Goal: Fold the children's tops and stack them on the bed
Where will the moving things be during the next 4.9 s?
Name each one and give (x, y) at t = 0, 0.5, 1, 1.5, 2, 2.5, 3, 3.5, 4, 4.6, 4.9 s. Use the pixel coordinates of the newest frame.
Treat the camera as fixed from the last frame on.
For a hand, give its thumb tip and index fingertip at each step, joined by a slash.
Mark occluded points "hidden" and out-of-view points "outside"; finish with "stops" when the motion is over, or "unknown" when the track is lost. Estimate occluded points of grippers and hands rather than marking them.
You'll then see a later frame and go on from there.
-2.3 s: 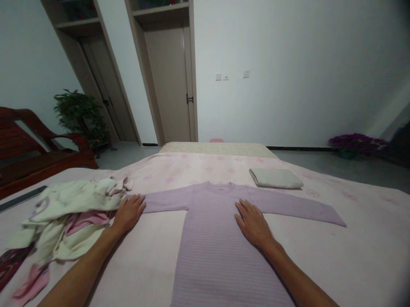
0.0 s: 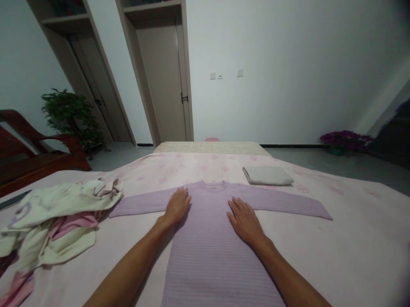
left hand: (188, 199)/(186, 191) (174, 208)/(178, 202) (180, 210)/(182, 210) (174, 207)/(178, 208) (206, 206)/(203, 197) (195, 185)/(195, 183) (194, 182)/(194, 182) (203, 198)/(198, 189) (209, 236)/(207, 218) (203, 295)/(211, 261) (202, 305)/(214, 275)
right hand: (230, 213)/(229, 203) (231, 213)/(229, 203) outside/(179, 306) (185, 290)/(179, 286) (224, 246)/(222, 225) (241, 184)/(238, 182) (242, 183)/(241, 183) (233, 197)/(238, 188) (226, 229)/(230, 212) (230, 239)/(233, 220) (235, 240)/(238, 221)

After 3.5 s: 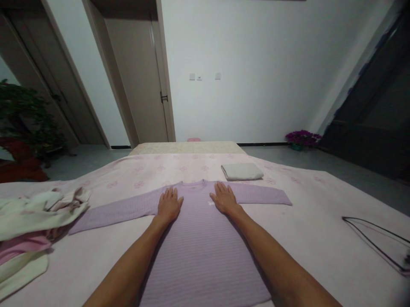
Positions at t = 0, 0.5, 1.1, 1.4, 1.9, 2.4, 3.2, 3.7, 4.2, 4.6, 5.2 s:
lilac ribbed long-sleeve top: (197, 234) (194, 239) (193, 240) (193, 241) (194, 240) (195, 236) (198, 232) (198, 233) (192, 235) stops
left hand: (182, 198)/(176, 190) (187, 235)/(185, 218) (179, 296)/(187, 260) (177, 306)/(190, 273) (191, 304)/(201, 272) (182, 217)/(179, 205) (182, 217)/(180, 204) (182, 217)/(180, 204) (179, 216)/(176, 204) (135, 204)/(136, 199) (90, 222)/(90, 215)
right hand: (211, 194)/(216, 185) (204, 225)/(207, 208) (207, 235)/(210, 216) (212, 235)/(215, 217) (216, 248)/(218, 225) (215, 201)/(217, 191) (234, 192)/(236, 184) (255, 190)/(259, 186) (196, 220)/(197, 205) stops

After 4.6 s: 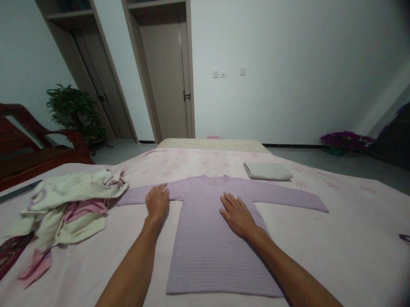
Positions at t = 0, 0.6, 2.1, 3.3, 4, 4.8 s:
left hand: (167, 189)/(166, 185) (132, 199)/(131, 194) (189, 201)/(189, 202) (195, 205)/(193, 211) stops
right hand: (221, 210)/(221, 198) (222, 210)/(221, 199) (224, 211)/(221, 200) (203, 207)/(200, 209) (205, 208)/(204, 209) (206, 207)/(204, 207)

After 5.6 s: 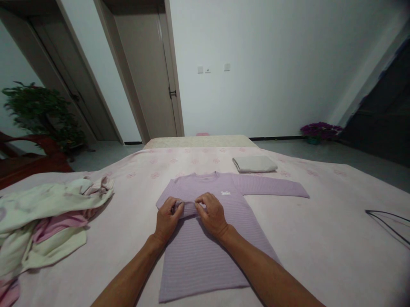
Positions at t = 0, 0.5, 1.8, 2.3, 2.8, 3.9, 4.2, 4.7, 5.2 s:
lilac ribbed long-sleeve top: (206, 223) (207, 222) (221, 219) (221, 221) (221, 219) stops
left hand: (182, 204)/(182, 207) (187, 211)/(191, 209) (207, 246)/(209, 248) (188, 199)/(190, 189) unknown
right hand: (197, 204)/(197, 206) (186, 197)/(186, 205) (223, 139)/(223, 140) (212, 197)/(202, 197) (208, 247)/(201, 246) (206, 254)/(204, 255) (205, 255)/(202, 253) (209, 262)/(204, 256) (204, 267)/(203, 262)

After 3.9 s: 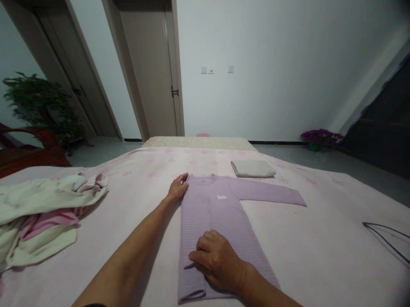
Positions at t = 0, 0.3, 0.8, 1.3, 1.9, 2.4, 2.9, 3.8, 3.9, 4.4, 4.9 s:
lilac ribbed long-sleeve top: (215, 222) (215, 221) (215, 221) (215, 222) (215, 223) (215, 223) (217, 226) (219, 228) (219, 228) (219, 231) (212, 230)
left hand: (185, 185)/(188, 175) (187, 186)/(189, 179) (190, 202)/(191, 195) (191, 207)/(191, 197) (197, 193)/(193, 182) (197, 193)/(194, 183) (210, 252)/(211, 225) (213, 219)/(213, 209) (215, 203)/(214, 197) (207, 186)/(206, 185) (189, 168)/(187, 167)
right hand: (197, 260)/(195, 261) (196, 261)/(193, 259) (199, 269)/(195, 263) (194, 275)/(193, 268) (195, 294)/(188, 273) (194, 295)/(190, 274) (227, 211)/(224, 216) unknown

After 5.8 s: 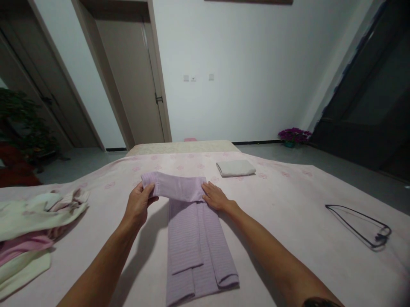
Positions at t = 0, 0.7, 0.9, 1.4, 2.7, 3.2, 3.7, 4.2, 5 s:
left hand: (157, 183)/(155, 182) (201, 245)/(207, 247) (203, 248)/(210, 249) (204, 266)/(211, 257) (225, 283)/(225, 285) (222, 281)/(222, 285) (224, 295)/(220, 300) (199, 267)/(203, 263) (192, 241)/(194, 243)

